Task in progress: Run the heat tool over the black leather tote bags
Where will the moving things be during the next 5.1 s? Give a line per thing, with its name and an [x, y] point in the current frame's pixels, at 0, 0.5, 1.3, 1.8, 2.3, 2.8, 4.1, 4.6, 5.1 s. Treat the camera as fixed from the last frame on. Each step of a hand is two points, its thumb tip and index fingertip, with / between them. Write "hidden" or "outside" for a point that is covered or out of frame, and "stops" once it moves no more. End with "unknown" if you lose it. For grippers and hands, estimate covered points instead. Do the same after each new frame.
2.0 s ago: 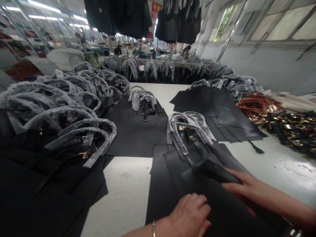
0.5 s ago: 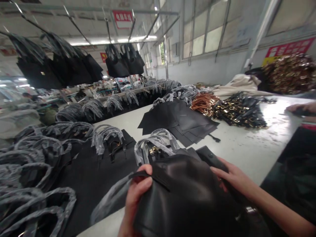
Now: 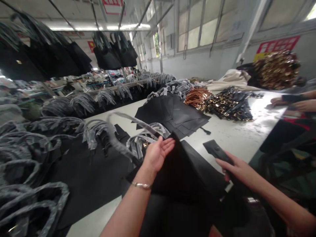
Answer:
black handheld heat tool with hose: [221, 157] [207, 171] [198, 170] [181, 175] [180, 171] [168, 187] hidden hidden [197, 173]
black leather tote bag panel: [182, 189] [188, 191] [189, 207] [186, 209] [186, 209] [185, 216] hidden hidden [192, 198]
right hand: [216, 160]/[215, 152] [201, 172]/[199, 168] [192, 173]/[189, 165] [173, 180]/[175, 176] [170, 177]/[170, 172] [162, 194]/[162, 189] unknown

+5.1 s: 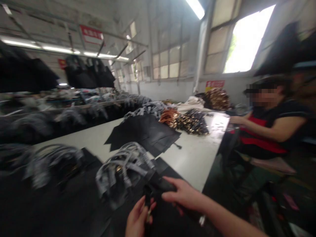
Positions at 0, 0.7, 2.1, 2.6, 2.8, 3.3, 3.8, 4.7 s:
black handheld heat tool with hose: [167, 186] [165, 199] hidden hidden hidden [182, 193] [168, 198] [168, 178]
black leather tote bag panel: [165, 217] outside outside [142, 228] [113, 212] [30, 234] outside outside
black leather tote bag panel: hidden hidden hidden hidden outside outside outside [151, 225]
left hand: [152, 199]/[150, 195] [145, 204]/[147, 200] [125, 232]/[115, 229] [121, 176]/[122, 183] [78, 165]/[83, 160] [72, 200]/[70, 190] outside/[170, 222] [158, 193]/[156, 182]

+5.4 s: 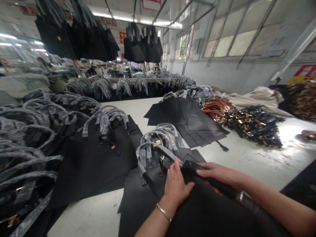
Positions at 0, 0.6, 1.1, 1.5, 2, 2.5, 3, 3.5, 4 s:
black handheld heat tool with hose: [202, 174] [200, 158] [203, 203] [181, 211] [178, 206] outside [157, 228] [188, 230] outside
black leather tote bag panel: [190, 207] [189, 195] [182, 230] [182, 230] [182, 230] [182, 230] [182, 230] [185, 223] [184, 224]
left hand: [191, 184]/[178, 159] [191, 185]/[178, 161] [169, 202]/[173, 202] outside outside outside outside [152, 232]/[151, 233] [149, 221]/[147, 228]
right hand: [194, 170]/[190, 168] [194, 153]/[194, 156] [204, 208]/[194, 189] [177, 216]/[170, 198] [171, 215]/[168, 197] outside/[156, 218] outside/[146, 212] outside/[180, 209] outside/[167, 227]

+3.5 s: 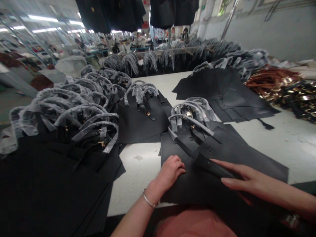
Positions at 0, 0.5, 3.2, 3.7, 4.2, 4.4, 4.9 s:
black handheld heat tool with hose: [220, 172] [208, 179] [233, 169] [235, 168] [237, 166] [245, 166] [238, 158]
black leather tote bag panel: [217, 168] [217, 167] [247, 162] [242, 163] [238, 163] [233, 172] [231, 172]
left hand: [185, 170]/[185, 170] [184, 163]/[182, 167] [220, 147]/[225, 150] unknown
right hand: [220, 179]/[211, 161] [210, 187]/[199, 168] [237, 181]/[232, 158] unknown

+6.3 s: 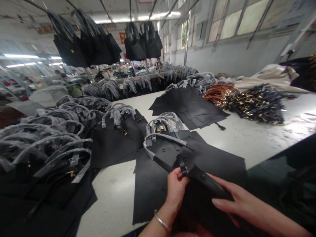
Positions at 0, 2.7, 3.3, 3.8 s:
black handheld heat tool with hose: [211, 186] hidden [181, 159] [188, 146]
black leather tote bag panel: [193, 188] [192, 178] [185, 175] [186, 169]
left hand: [194, 177]/[190, 169] [137, 150]/[139, 146] [179, 184]/[178, 173] [179, 185]/[178, 172]

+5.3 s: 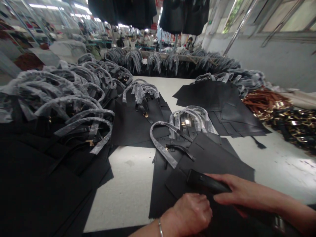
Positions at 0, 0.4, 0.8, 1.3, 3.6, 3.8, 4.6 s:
black handheld heat tool with hose: [211, 184] [193, 177] [236, 169] [282, 187] hidden hidden [280, 181]
black leather tote bag panel: hidden [211, 176] [211, 185] [211, 181] [146, 115] hidden hidden
right hand: [218, 200]/[202, 177] [197, 187]/[187, 162] [234, 173]/[230, 158] [273, 183]/[270, 177] unknown

